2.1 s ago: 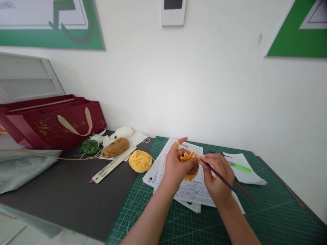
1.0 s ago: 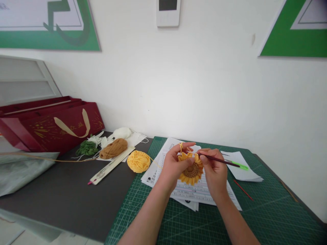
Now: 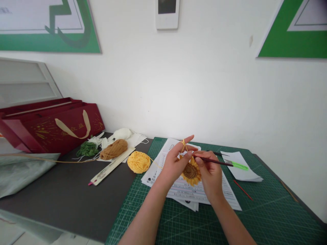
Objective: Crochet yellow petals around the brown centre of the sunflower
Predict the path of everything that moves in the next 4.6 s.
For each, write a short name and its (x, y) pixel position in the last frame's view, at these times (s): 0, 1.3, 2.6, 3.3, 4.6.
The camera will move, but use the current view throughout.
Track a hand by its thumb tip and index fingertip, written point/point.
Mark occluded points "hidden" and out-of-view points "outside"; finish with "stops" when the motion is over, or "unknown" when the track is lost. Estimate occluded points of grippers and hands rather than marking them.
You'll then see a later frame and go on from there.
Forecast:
crocheted sunflower: (191, 171) (193, 173) (189, 183) (191, 176) (189, 182)
dark red crochet hook: (212, 161) (216, 158) (215, 155) (215, 169) (219, 152)
left hand: (194, 152)/(193, 138) (200, 159)/(192, 143) (205, 178)/(207, 161) (202, 164)/(195, 145) (193, 159)/(196, 158)
right hand: (197, 156)/(197, 157) (203, 154)/(204, 155) (212, 152)/(210, 159) (198, 160)/(198, 161) (211, 156)/(208, 158)

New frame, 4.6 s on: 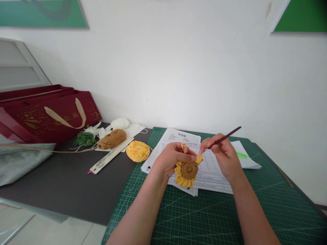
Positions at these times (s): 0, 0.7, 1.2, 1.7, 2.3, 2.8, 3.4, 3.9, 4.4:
crocheted sunflower: (188, 170) (189, 169) (188, 166) (188, 166) (189, 167) (191, 167) (184, 161) (185, 163) (190, 163)
dark red crochet hook: (222, 140) (223, 155) (225, 152) (226, 149) (219, 160) (218, 157) (216, 160) (213, 143) (218, 155)
left hand: (193, 147)/(196, 147) (192, 146)/(195, 144) (192, 144)/(194, 142) (192, 145)/(194, 143) (191, 143)/(194, 141) (189, 140)/(192, 140) (189, 141)/(188, 138) (192, 145)/(193, 143) (191, 141)/(193, 139)
right hand: (213, 144)/(210, 146) (203, 154)/(201, 157) (206, 151)/(202, 152) (209, 150)/(206, 151) (201, 155)/(197, 158) (196, 149)/(200, 154) (199, 152)/(198, 152) (206, 141)/(204, 149) (199, 149)/(199, 149)

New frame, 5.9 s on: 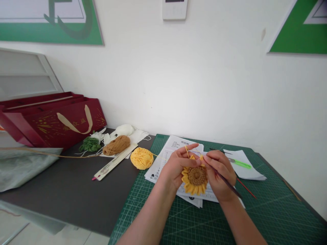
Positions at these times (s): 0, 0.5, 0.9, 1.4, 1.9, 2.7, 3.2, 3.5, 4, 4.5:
crocheted sunflower: (196, 177) (188, 173) (190, 173) (197, 177) (193, 171) (191, 171) (191, 171) (190, 170) (189, 166) (190, 165)
dark red crochet hook: (223, 178) (214, 152) (221, 158) (220, 155) (224, 149) (229, 153) (230, 157) (225, 169) (224, 169) (222, 168)
left hand: (196, 148)/(199, 148) (203, 169)/(201, 147) (203, 166)/(186, 134) (198, 151)/(196, 146) (197, 153)/(196, 149) (196, 152)/(195, 150) (195, 151)/(194, 150) (194, 150)/(194, 148) (202, 163)/(193, 146) (201, 163)/(192, 146)
right hand: (203, 161)/(205, 161) (212, 149)/(212, 159) (203, 155)/(205, 158) (206, 155)/(206, 156) (212, 151)/(212, 152) (213, 157)/(212, 157) (213, 159)/(210, 160) (205, 163)/(203, 166) (206, 161)/(204, 161) (204, 161)/(203, 161)

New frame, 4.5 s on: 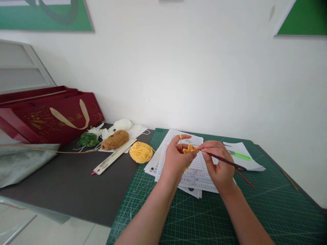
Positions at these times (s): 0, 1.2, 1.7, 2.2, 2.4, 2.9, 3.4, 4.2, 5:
crocheted sunflower: (189, 157) (191, 150) (192, 156) (198, 163) (198, 163) (196, 160) (197, 163) (192, 157) (195, 158)
dark red crochet hook: (222, 159) (221, 163) (221, 143) (223, 167) (238, 146) (227, 149) (237, 146) (218, 167) (226, 141)
left hand: (200, 155)/(191, 138) (203, 149)/(188, 130) (203, 152)/(195, 136) (204, 144)/(198, 136) (205, 151)/(199, 135) (208, 154)/(201, 134) (209, 157)/(202, 136) (208, 153)/(200, 135) (201, 146)/(202, 145)
right hand: (203, 153)/(202, 153) (203, 151)/(203, 152) (212, 142)/(206, 146) (205, 149)/(207, 151) (221, 145)/(220, 146) (209, 145)/(213, 150) (224, 145)/(222, 146) (202, 151)/(204, 150) (216, 142)/(214, 144)

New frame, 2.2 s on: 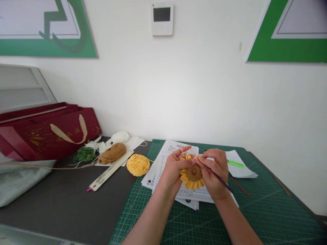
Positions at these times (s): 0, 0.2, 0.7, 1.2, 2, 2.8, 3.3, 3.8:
crocheted sunflower: (193, 173) (192, 173) (190, 170) (191, 173) (187, 168) (190, 168) stops
dark red crochet hook: (216, 176) (227, 155) (217, 158) (225, 155) (211, 176) (217, 150) (224, 152) (223, 170)
left hand: (197, 155)/(192, 147) (198, 161)/(193, 146) (200, 164)/(194, 145) (201, 166)/(195, 146) (201, 162)/(194, 146) (195, 156)/(196, 155) (196, 159)/(197, 155) (193, 155)/(195, 152)
right hand: (199, 159)/(200, 160) (212, 155)/(211, 156) (202, 155)/(206, 160) (214, 154)/(213, 155) (197, 161)/(198, 160) (207, 152)/(207, 153) (212, 156)/(210, 157) (203, 164)/(201, 168)

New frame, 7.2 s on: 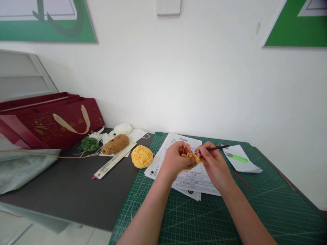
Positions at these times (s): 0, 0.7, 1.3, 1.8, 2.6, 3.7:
crocheted sunflower: (191, 161) (194, 169) (192, 162) (191, 166) (194, 167) (190, 163)
dark red crochet hook: (212, 149) (213, 173) (218, 144) (223, 147) (219, 170) (216, 147)
left hand: (195, 149)/(195, 146) (193, 144)/(195, 143) (194, 147)/(194, 144) (195, 149)/(195, 148) (193, 145)/(195, 144) (198, 156)/(191, 136)
right hand: (202, 147)/(202, 154) (199, 154)/(199, 153) (210, 146)/(207, 148) (211, 152)/(208, 153) (200, 157)/(201, 160) (208, 145)/(206, 151)

